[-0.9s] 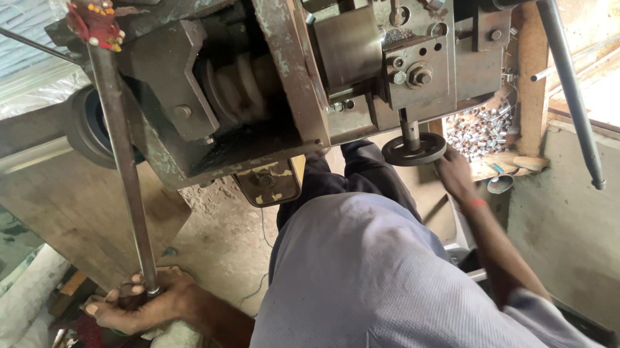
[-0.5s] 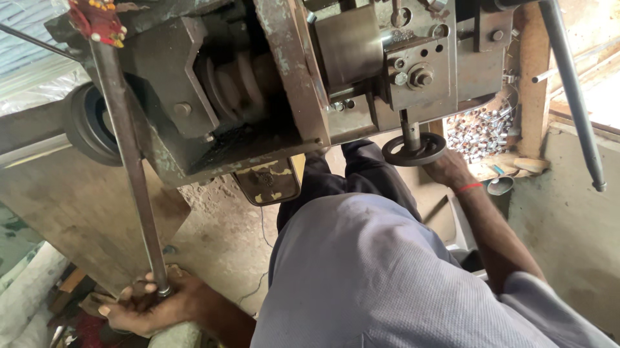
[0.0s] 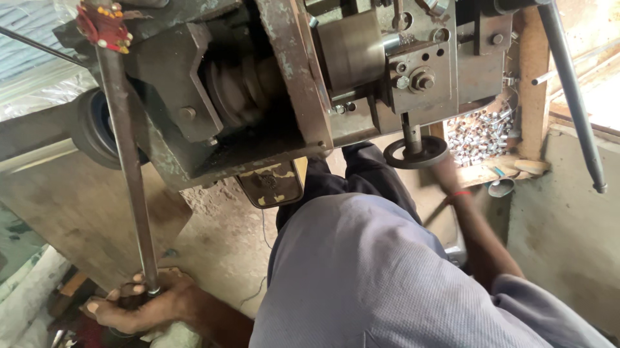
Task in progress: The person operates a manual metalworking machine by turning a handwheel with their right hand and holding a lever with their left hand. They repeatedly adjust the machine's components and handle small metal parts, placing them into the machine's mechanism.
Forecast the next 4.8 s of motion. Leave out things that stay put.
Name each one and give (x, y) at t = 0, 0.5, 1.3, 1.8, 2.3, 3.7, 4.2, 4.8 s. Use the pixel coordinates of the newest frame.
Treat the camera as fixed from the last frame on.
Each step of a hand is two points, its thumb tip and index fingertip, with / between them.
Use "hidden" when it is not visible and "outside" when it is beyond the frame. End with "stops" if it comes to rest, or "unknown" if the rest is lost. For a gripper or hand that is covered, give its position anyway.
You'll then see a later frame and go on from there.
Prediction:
left hand: (137, 282)/(98, 305) (129, 289)/(103, 301) (139, 277)/(100, 306) (150, 282)/(112, 311) (94, 309)/(119, 296) (137, 277)/(102, 301) (149, 276)/(111, 313) (99, 305)/(122, 289)
right hand: (419, 151)/(416, 147) (463, 144)/(430, 152) (378, 156)/(387, 159) (405, 159)/(402, 151) (428, 160)/(424, 151) (384, 158)/(388, 161) (409, 164)/(402, 152) (403, 161)/(403, 155)

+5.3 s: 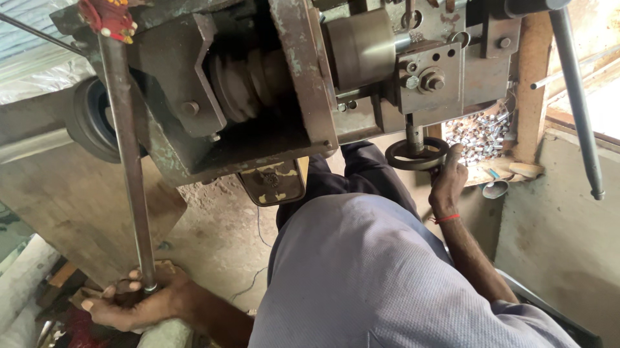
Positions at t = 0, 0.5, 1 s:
left hand: (98, 310)/(110, 288) (113, 285)/(78, 304) (126, 276)/(84, 307)
right hand: (461, 147)/(430, 154) (464, 143)/(438, 169) (408, 149)/(408, 148)

